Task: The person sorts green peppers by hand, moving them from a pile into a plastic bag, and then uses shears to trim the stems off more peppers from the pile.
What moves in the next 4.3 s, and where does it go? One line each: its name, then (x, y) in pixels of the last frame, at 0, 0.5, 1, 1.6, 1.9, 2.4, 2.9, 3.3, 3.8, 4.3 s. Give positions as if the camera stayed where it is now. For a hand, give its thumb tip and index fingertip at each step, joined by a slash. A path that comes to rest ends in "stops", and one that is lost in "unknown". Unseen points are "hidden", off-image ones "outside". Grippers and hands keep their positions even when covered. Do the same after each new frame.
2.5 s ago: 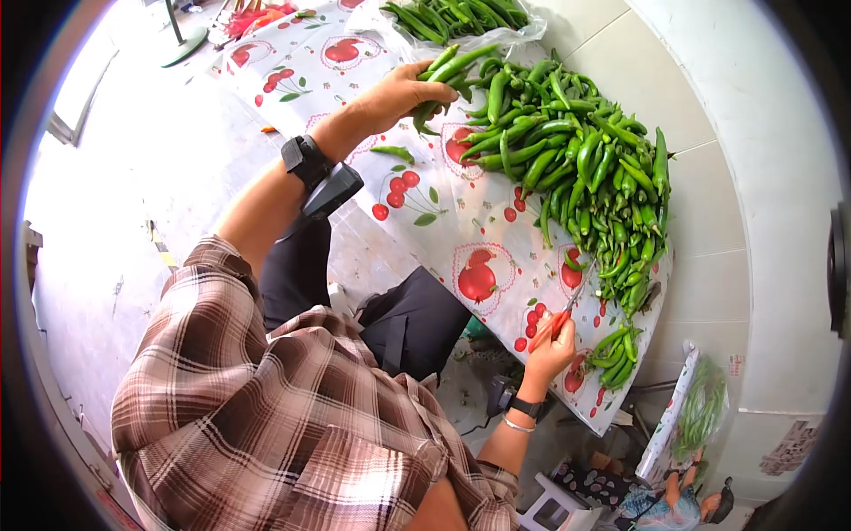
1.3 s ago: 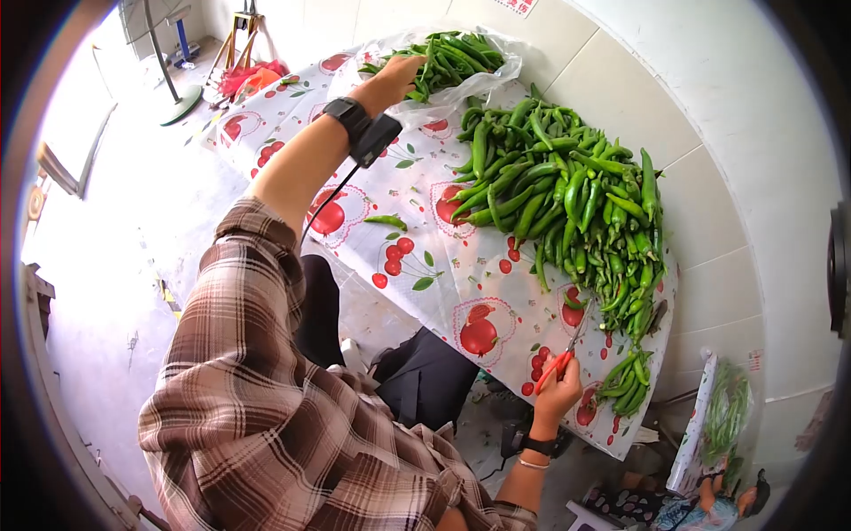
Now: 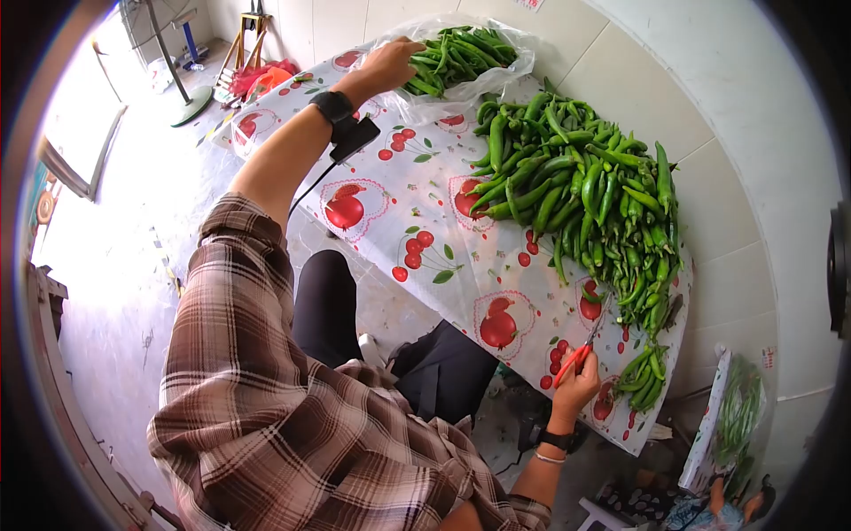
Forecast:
red-handled shears: (585, 349) (585, 348) (585, 348) (585, 347) (589, 360) (583, 350) (582, 347) (584, 347) (583, 348) (563, 328)
clear plastic bag of peppers: (455, 64) (438, 67) (439, 70) (426, 66) stops
left hand: (416, 68)/(424, 54) (403, 127)/(413, 116) (387, 149)/(396, 141) (401, 196)/(405, 175) (399, 196)/(401, 179) (394, 195)/(399, 183) stops
right hand: (571, 349)/(575, 356) (568, 348)/(574, 359) (567, 348)/(573, 359) (572, 351)/(577, 354) (575, 360)/(582, 363) (573, 353)/(579, 355) (571, 351)/(578, 356) (570, 352)/(577, 354) (567, 353)/(576, 355) (547, 324)/(555, 323)

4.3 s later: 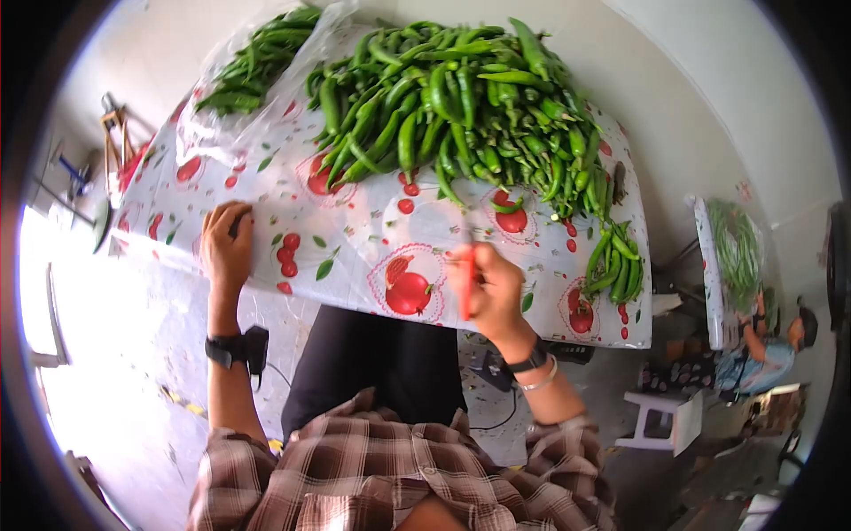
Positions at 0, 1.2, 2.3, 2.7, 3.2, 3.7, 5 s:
red-handled shears: (471, 263) (380, 170) (383, 168) (387, 165) (405, 155) (387, 162) (400, 157)
bunch of large green peppers: hidden (337, 99) (318, 114) (300, 137) (283, 168) (276, 176) (309, 142)
left hand: (245, 218)/(246, 207) (280, 151)/(283, 128) (333, 116)/(315, 82) (307, 145)/(308, 116) (282, 190)/(296, 138) (276, 210)/(290, 147) (319, 157)/(331, 122)
right hand: (449, 267)/(459, 261) (366, 194)/(380, 209) (369, 189)/(380, 206) (373, 181)/(381, 202) (397, 160)/(377, 180) (367, 192)/(363, 186) (389, 165)/(380, 187)

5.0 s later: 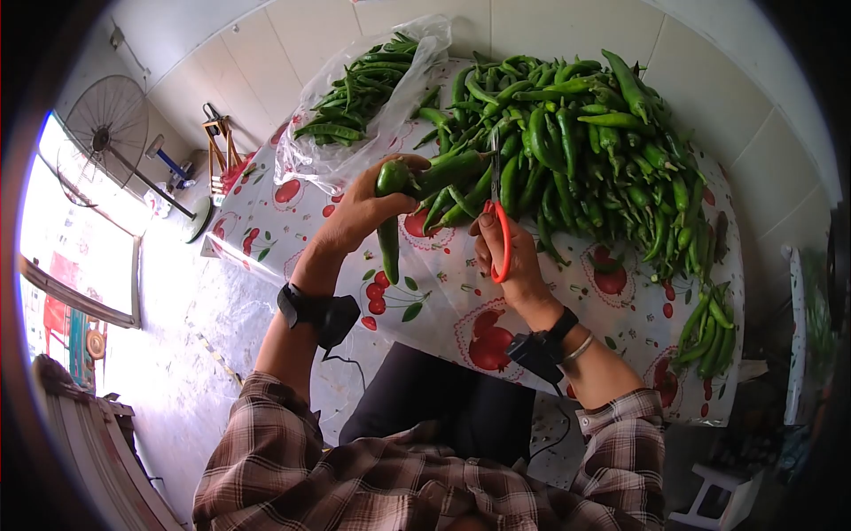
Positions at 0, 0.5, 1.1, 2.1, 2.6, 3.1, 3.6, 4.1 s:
red-handled shears: (496, 207) (475, 221) (466, 229) (488, 214) stops
bunch of large green peppers: (402, 186) (399, 166) (415, 159) (415, 177) (338, 89) (344, 134) (327, 130) (349, 130)
left hand: (412, 202)/(426, 166) (414, 176)/(415, 141) (433, 170)/(434, 136) (430, 190)/(430, 158) (326, 101)/(340, 73) (323, 141)/(341, 122) (314, 125)/(325, 115) (332, 132)/(354, 107)
right hand: (484, 215)/(475, 236) (456, 244)/(458, 242) (446, 261)/(459, 231) (467, 232)/(474, 239) stops

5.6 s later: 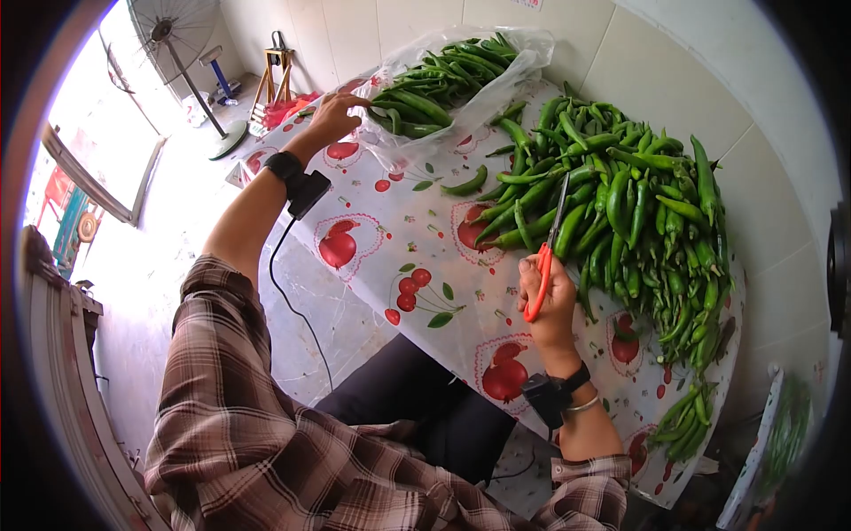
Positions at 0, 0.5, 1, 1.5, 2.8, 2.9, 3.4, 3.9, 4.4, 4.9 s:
bunch of slender green peppers: hidden hidden (511, 195) (510, 186) (502, 178) (496, 165) (470, 174) (506, 183) (484, 178) (474, 166)
left hand: (355, 120)/(369, 103) (389, 104)/(401, 82) (531, 200)/(526, 158) (523, 206)/(514, 159) (501, 187)/(504, 177) (499, 168)/(494, 168) (471, 190)/(463, 169) (525, 212)/(503, 166) (492, 200)/(479, 180) (483, 179)/(475, 166)

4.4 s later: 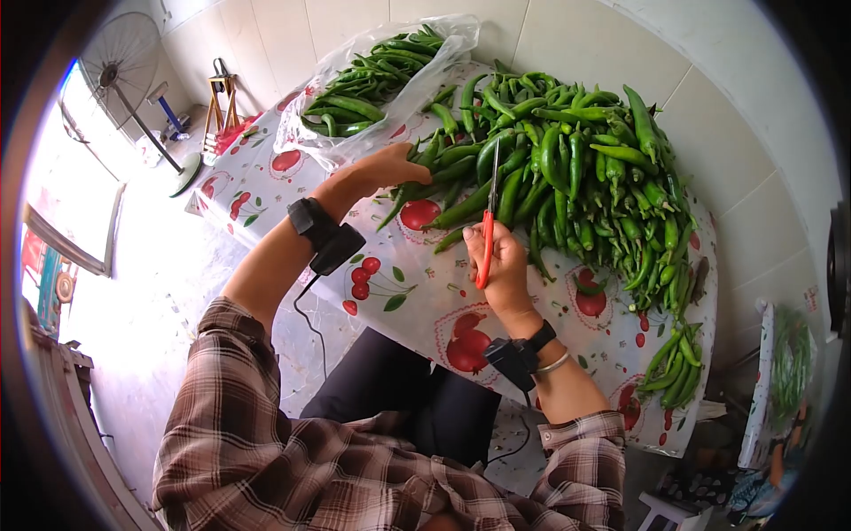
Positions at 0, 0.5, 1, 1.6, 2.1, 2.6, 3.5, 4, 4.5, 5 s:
bunch of slender green peppers: (419, 162) (405, 152) (372, 129) (367, 171) (349, 166) (352, 165) (353, 168) (427, 181) (421, 156) (435, 154)
left hand: (428, 181)/(415, 165) (414, 162)/(407, 152) (381, 141)/(364, 128) (379, 188)/(372, 169) (363, 183)/(354, 165) (367, 188)/(356, 165) (367, 188)/(356, 167) (427, 210)/(413, 186) (426, 178)/(411, 149) (435, 177)/(426, 147)
right hand: (465, 230)/(470, 245) (464, 231)/(469, 247) (466, 232)/(469, 246) (481, 223)/(467, 238) (463, 231)/(462, 233) (471, 229)/(463, 231) (472, 229)/(464, 239) (461, 231)/(469, 252) (466, 230)/(471, 246) (449, 247)/(460, 239)

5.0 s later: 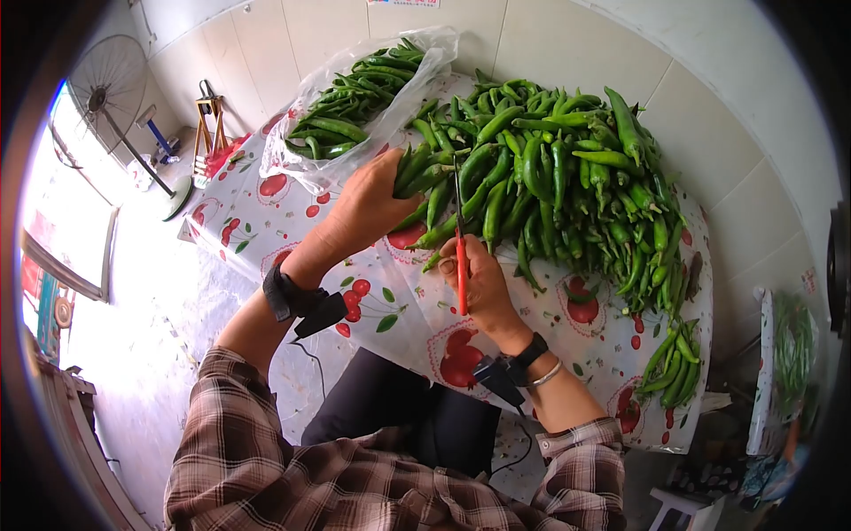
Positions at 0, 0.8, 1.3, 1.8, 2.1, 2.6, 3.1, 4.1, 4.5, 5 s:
red-handled shears: (460, 236) (478, 229) (477, 226) (473, 229) (473, 229) (472, 228) (475, 229) (475, 228) (478, 228) (485, 230)
bunch of slender green peppers: (418, 173) (382, 149) (354, 106) (356, 116) (359, 117) (353, 111) (339, 117) stops
bunch of long green peppers: hidden (425, 132) (425, 132) (425, 132) (425, 132) (425, 132) (435, 133) (433, 142) (425, 135) (400, 145)
left hand: (417, 197)/(407, 168) (369, 173)/(361, 141) (337, 122)/(346, 92) (327, 123)/(356, 104) (336, 112)/(365, 92) (358, 116)/(381, 87) (443, 114)/(437, 100) (454, 125)/(443, 132) (444, 123)/(439, 118) (396, 119)/(409, 124)
right hand: (435, 267)/(447, 258) (463, 244)/(460, 255) (462, 241)/(460, 253) (457, 244)/(457, 253) (456, 246)/(456, 256) (455, 243)/(459, 260) (457, 245)/(458, 260) (456, 243)/(457, 256) (460, 240)/(459, 254) (468, 238)/(461, 255)

